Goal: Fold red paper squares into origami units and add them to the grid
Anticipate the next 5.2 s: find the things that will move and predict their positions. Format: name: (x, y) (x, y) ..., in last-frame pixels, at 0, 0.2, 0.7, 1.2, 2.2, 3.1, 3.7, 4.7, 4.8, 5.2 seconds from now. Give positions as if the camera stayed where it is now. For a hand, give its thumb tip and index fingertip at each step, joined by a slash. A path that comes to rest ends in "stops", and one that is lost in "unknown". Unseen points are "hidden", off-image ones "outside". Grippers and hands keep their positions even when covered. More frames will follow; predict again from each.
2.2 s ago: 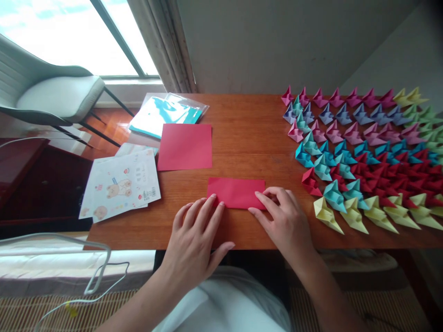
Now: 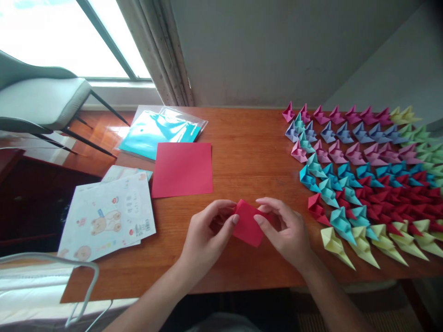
left hand: (239, 218)/(239, 212) (240, 212)/(241, 214) (236, 211)/(238, 214) (236, 214)/(238, 216) (237, 212)/(232, 205) (232, 208)/(229, 209) (232, 209)/(231, 208) (229, 208)/(228, 202) (228, 209)/(229, 206) (230, 211)/(232, 212)
right hand: (258, 218)/(257, 206) (255, 215)/(251, 206) (247, 210)/(246, 211) (248, 211)/(248, 213) (261, 209)/(262, 210) (261, 209)/(261, 210) (260, 209)/(259, 209) (262, 208)/(261, 209) (263, 208)/(262, 210) (265, 210)/(263, 210)

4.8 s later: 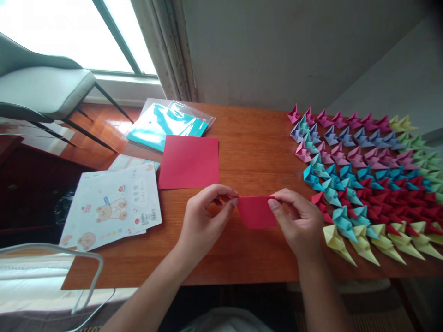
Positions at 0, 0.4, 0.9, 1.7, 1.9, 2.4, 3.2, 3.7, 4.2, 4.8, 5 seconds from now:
folded red paper: (257, 211) (260, 212) (268, 208) (253, 212) (252, 212) (253, 212) (250, 214) (256, 209) (256, 207) (262, 202) (258, 204)
left hand: (236, 200)/(238, 198) (237, 204)/(239, 204) (238, 205)/(239, 208) (246, 203)/(238, 204) (245, 203)/(239, 204) (245, 203)/(238, 202) (239, 197)/(236, 201) (246, 205)/(242, 207) (246, 207)/(243, 209) (247, 210)/(247, 210) (248, 216)/(244, 184)
right hand: (270, 201)/(270, 203) (272, 203)/(271, 202) (282, 199)/(281, 199) (268, 203)/(267, 204) (269, 203)/(267, 204) (268, 203)/(267, 203) (267, 204)/(266, 205) (272, 202)/(272, 204) (276, 200)/(276, 200) (280, 194)/(280, 193) (273, 194)/(273, 191)

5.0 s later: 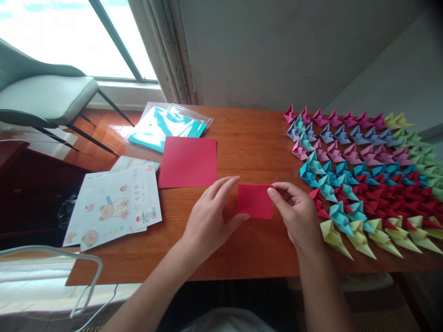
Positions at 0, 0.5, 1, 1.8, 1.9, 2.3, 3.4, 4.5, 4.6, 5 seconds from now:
folded red paper: (255, 201) (255, 209) (261, 208) (260, 208) (260, 209) (260, 210) (250, 225) (245, 229) (243, 230) (242, 230)
left hand: (245, 212)/(241, 181) (246, 222)/(255, 193) (249, 222)/(258, 192) (249, 223)/(258, 194) (249, 223)/(258, 194) (248, 222)/(259, 194) (228, 225)/(236, 214) stops
right hand: (269, 190)/(269, 188) (262, 193)/(259, 194) (264, 192)/(256, 192) (263, 194)/(256, 192) (263, 194)/(256, 192) (263, 193)/(256, 193) (266, 213)/(265, 213) (267, 234)/(252, 224) (264, 238)/(251, 230) (258, 243)/(248, 238)

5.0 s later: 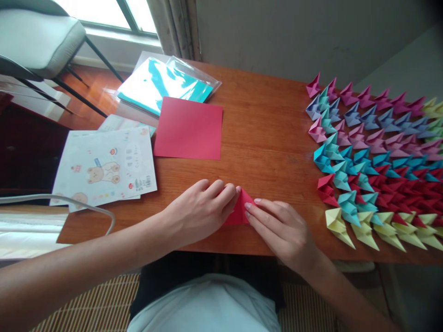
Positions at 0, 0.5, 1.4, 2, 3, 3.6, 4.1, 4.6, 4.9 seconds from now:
left hand: (229, 204)/(237, 192) (229, 203)/(239, 190) (228, 214)/(240, 204) (230, 226)/(244, 210) (230, 248)/(247, 216) (231, 248)/(247, 214) (230, 248)/(249, 216) (233, 241)/(249, 217) (231, 233)/(243, 214)
right hand: (257, 223)/(247, 217) (258, 225)/(246, 217) (257, 226)/(243, 218) (260, 214)/(250, 207) (269, 208)/(281, 213) (261, 210)/(259, 213) (259, 210)/(257, 214) (267, 215)/(270, 215) (267, 215)/(270, 224)

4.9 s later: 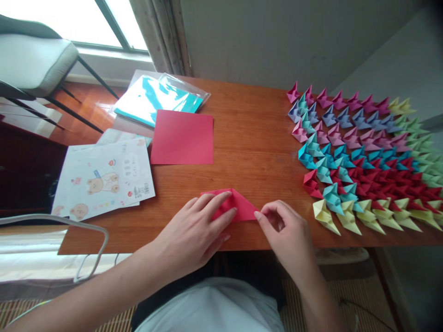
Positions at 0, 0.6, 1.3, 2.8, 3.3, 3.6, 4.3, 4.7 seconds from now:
left hand: (226, 231)/(237, 213) (236, 204)/(236, 206) (226, 200)/(231, 198) (221, 202)/(230, 191) (223, 205)/(230, 196) (228, 217)/(233, 210) (229, 219)/(236, 210) (229, 219)/(237, 210)
right hand: (259, 212)/(263, 220) (228, 243)/(229, 243) (261, 200)/(263, 190) (253, 220)/(242, 212) (250, 221)/(239, 215) stops

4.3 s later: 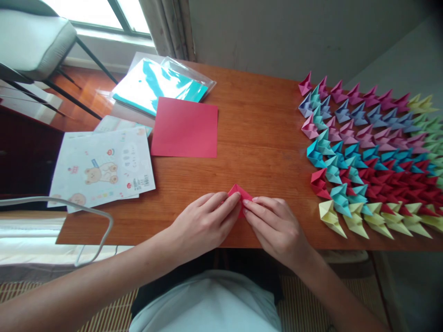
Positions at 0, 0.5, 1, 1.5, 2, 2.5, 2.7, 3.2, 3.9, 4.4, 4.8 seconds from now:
folded red paper: (240, 199) (240, 199) (240, 199) (244, 203) (245, 203) (245, 203) (245, 204) (246, 204) (247, 202) (248, 198) (251, 196)
left hand: (232, 216)/(239, 207) (231, 216)/(239, 207) (230, 216)/(241, 207) (231, 217)/(241, 208) (230, 214)/(241, 206) (231, 215)/(241, 207) (230, 215)/(240, 207) (232, 216)/(242, 206) (232, 215)/(241, 205) (241, 212)/(246, 196) (245, 206)/(250, 177)
right hand: (253, 220)/(241, 212) (253, 221)/(242, 212) (254, 220)/(239, 213) (257, 204)/(248, 201) (240, 182)/(244, 186) (240, 181)/(245, 186) (240, 182)/(244, 186) (248, 189)/(257, 192) (277, 207)/(278, 212) (267, 198)/(269, 204) (273, 191)/(272, 189)

